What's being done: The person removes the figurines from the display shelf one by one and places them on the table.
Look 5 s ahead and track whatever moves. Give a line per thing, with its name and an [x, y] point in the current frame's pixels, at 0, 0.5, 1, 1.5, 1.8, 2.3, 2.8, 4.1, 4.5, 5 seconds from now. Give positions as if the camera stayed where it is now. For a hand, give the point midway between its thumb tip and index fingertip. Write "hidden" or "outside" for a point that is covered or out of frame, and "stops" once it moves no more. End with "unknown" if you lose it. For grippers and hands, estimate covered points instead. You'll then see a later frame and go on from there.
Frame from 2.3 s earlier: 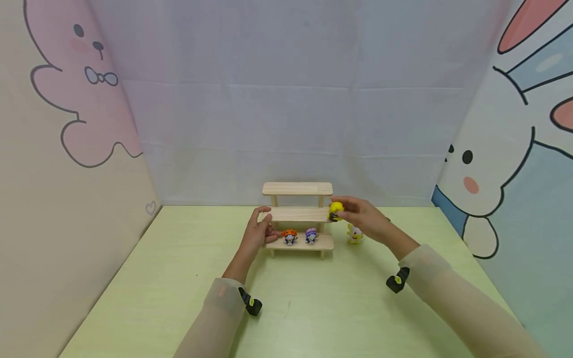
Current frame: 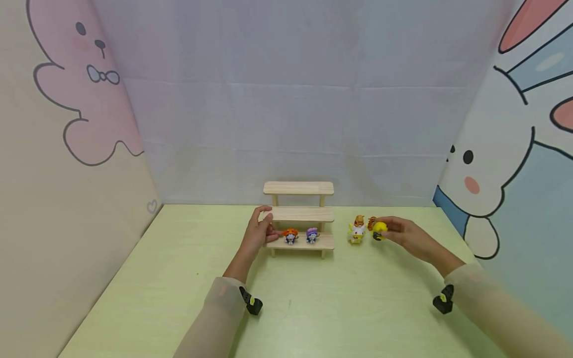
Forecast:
right hand: [376, 226] [375, 231] [375, 231] [378, 232] [380, 234] [380, 235] [379, 228] [366, 219] [355, 221] [340, 227]

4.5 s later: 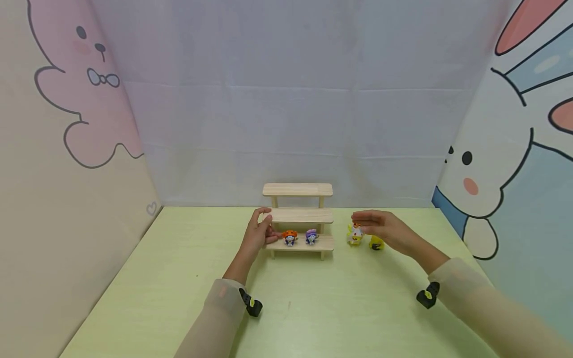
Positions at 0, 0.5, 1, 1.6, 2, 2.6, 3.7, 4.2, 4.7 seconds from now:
purple figurine: [311, 237] [311, 237] [311, 237] [311, 237] [311, 237] [311, 237] [316, 237] [324, 235] [334, 233]
right hand: [354, 222] [339, 228] [328, 233] [317, 234] [312, 233] [307, 234] [312, 233] [321, 232] [330, 229]

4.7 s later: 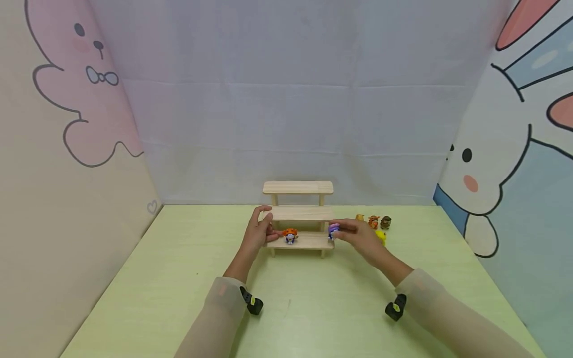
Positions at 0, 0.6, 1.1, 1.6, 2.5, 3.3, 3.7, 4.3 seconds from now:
purple figurine: [334, 231] [350, 226] [370, 222] [386, 222] [396, 228] [395, 236] stops
right hand: [330, 227] [347, 223] [367, 219] [383, 217] [392, 224] [391, 232] stops

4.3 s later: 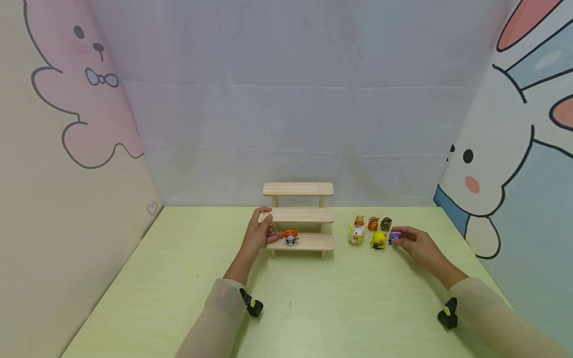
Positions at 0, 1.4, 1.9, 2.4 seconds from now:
right hand: [391, 234] [396, 219] [387, 214] [367, 218]

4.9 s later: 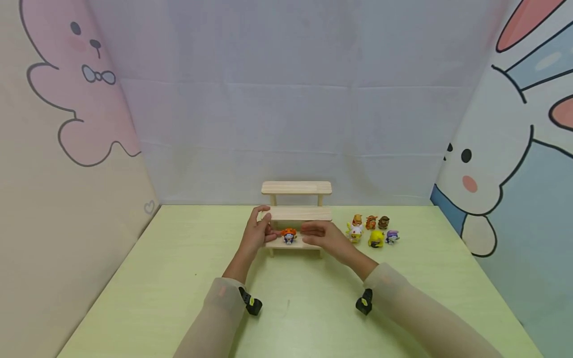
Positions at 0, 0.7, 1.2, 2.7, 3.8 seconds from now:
orange-haired figurine: [289, 236] [289, 235] [288, 236] [293, 233] [311, 235]
right hand: [301, 233] [287, 231] [286, 232] [288, 231] [307, 232]

